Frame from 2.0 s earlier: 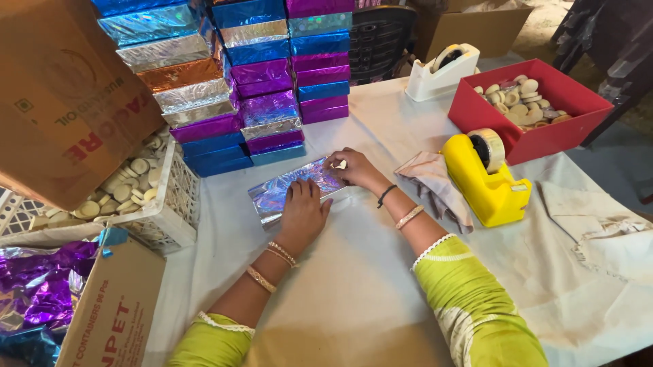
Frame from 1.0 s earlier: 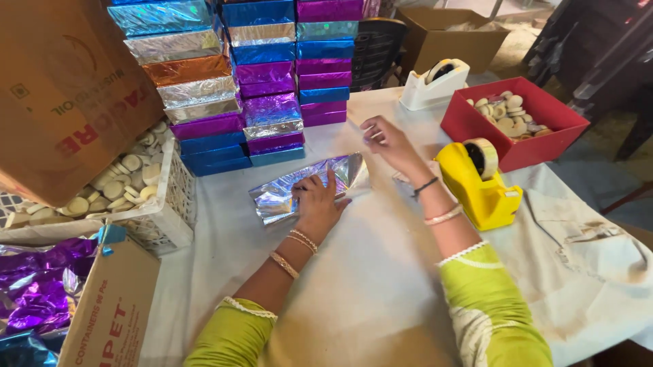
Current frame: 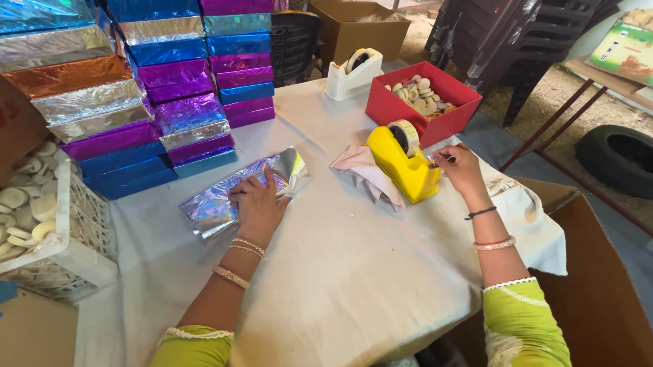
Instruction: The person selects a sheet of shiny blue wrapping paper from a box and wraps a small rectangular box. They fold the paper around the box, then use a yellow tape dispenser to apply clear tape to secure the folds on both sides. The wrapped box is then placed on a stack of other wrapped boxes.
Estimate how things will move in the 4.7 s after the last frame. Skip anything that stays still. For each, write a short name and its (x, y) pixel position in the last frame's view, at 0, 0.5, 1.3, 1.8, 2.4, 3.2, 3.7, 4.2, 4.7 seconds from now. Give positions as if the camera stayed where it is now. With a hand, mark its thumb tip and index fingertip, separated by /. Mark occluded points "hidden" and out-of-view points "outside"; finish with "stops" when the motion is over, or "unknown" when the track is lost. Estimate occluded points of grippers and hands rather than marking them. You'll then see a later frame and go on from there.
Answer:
strip of clear tape: hidden (430, 147) (433, 155) (431, 160) (437, 168) (441, 180) hidden hidden hidden
right hand: (434, 156)/(434, 156) (441, 151)/(438, 153) (443, 163)/(446, 160) (440, 170)/(441, 168) (439, 172)/(438, 170) (435, 184)/(438, 182) (295, 167)/(296, 161) (259, 173)/(257, 167) (259, 176)/(259, 169)

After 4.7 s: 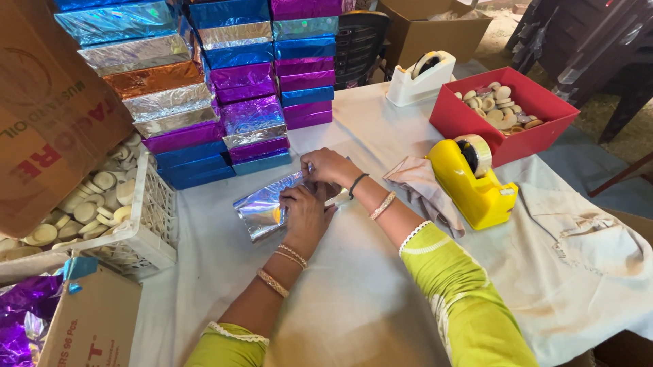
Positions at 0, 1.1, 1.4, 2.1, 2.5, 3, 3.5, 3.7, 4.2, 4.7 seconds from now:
box in shiny silver and blue wrapping paper: (290, 200) (289, 198) (289, 198) (302, 198) (300, 206) (299, 201) (297, 177) (296, 179) stops
left hand: (333, 208)/(312, 177) (333, 208)/(314, 173) (334, 210)/(314, 174) (299, 192)/(281, 175) (298, 198)/(275, 205) (293, 186)/(278, 189) (291, 173)/(262, 149) (292, 174)/(267, 154) (289, 168)/(277, 165) (283, 161)/(269, 153)
right hand: (307, 181)/(307, 174) (306, 176)/(309, 163) (313, 159)/(321, 149) (324, 158)/(326, 157) (334, 193)/(339, 184) (311, 180)/(321, 186) (311, 157)/(308, 135) (314, 163)/(307, 138) (304, 161)/(303, 139) (303, 158)/(304, 143)

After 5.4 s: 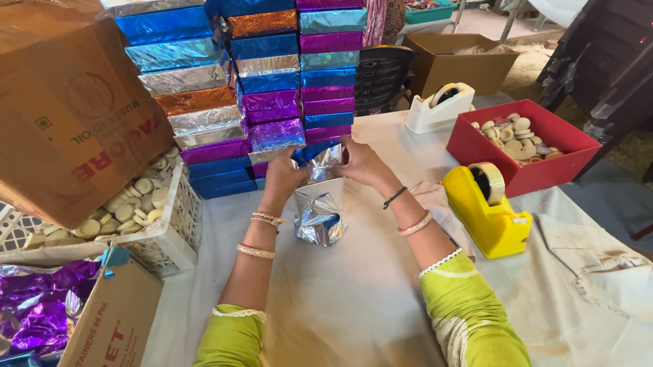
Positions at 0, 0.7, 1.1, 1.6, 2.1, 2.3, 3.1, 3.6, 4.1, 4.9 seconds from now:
left hand: (309, 167)/(302, 148) (310, 168)/(306, 167) (309, 166)/(305, 159) (307, 166)/(304, 157) (308, 160)/(303, 155) (302, 150)/(296, 144) (293, 178)/(288, 175) (298, 178)/(299, 174) (295, 186)/(308, 175) (310, 197)/(314, 183)
right hand: (327, 168)/(333, 147) (327, 168)/(335, 146) (324, 166)/(325, 150) (316, 172)/(318, 158) (321, 175)/(318, 169) (321, 178)/(314, 171) (317, 186)/(302, 176) (317, 175)/(307, 162) (319, 170)/(310, 160) (325, 164)/(316, 154)

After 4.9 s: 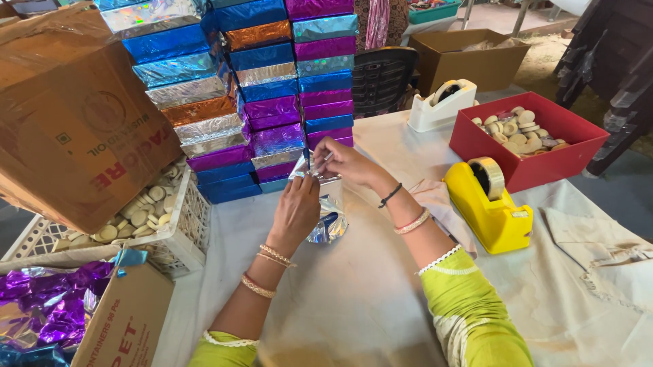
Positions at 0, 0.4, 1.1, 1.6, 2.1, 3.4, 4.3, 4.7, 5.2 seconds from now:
left hand: (312, 199)/(315, 185) (314, 200)/(315, 185) (291, 169)/(286, 152) (304, 169)/(298, 154) (305, 167)/(299, 159) (306, 172)/(299, 159) (305, 177)/(301, 172) (304, 177)/(301, 174) (307, 181)/(305, 179)
right hand: (326, 167)/(316, 157) (325, 169)/(324, 163) (321, 173)/(320, 145) (316, 170)/(317, 152) (316, 168)/(316, 153) (312, 173)/(321, 153) (318, 175)/(320, 159) (316, 177)/(320, 161) (314, 179)/(316, 151)

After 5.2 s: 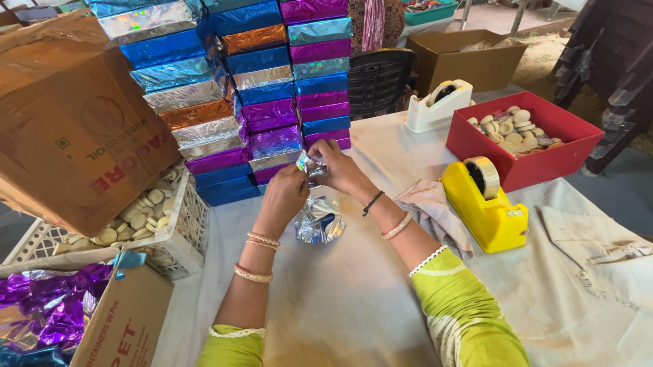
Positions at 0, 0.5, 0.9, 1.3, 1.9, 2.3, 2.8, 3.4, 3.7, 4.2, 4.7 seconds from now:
left hand: (305, 184)/(303, 183) (304, 178)/(302, 175) (289, 168)/(289, 154) (294, 167)/(294, 160) (295, 169)/(297, 164) (299, 171)/(297, 161) (304, 172)/(302, 166) (304, 182)/(304, 179) (304, 186)/(308, 184) (301, 185)/(302, 187) (310, 191)/(311, 177)
right hand: (312, 182)/(314, 154) (311, 175)/(312, 153) (313, 172)/(312, 154) (316, 166)/(312, 154) (318, 165)/(316, 161) (315, 170)/(314, 157) (316, 171)/(316, 165) (318, 181)/(318, 174) (321, 185)/(317, 180) (324, 186)/(316, 180) (318, 184)/(317, 174)

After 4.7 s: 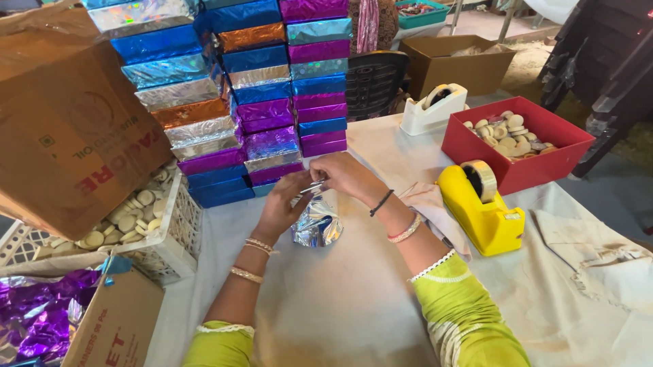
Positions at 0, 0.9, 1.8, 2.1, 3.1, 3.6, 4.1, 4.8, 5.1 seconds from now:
strip of clear tape: hidden hidden hidden hidden (526, 204) (536, 215) (537, 216) (539, 232) hidden
right hand: (319, 188)/(318, 178) (327, 187)/(319, 175) (532, 199)/(534, 191) (535, 206)/(534, 202) (541, 211)/(542, 211) (545, 220)/(549, 220) (544, 223)/(542, 227) (536, 233)/(537, 236) (492, 230)/(494, 227)

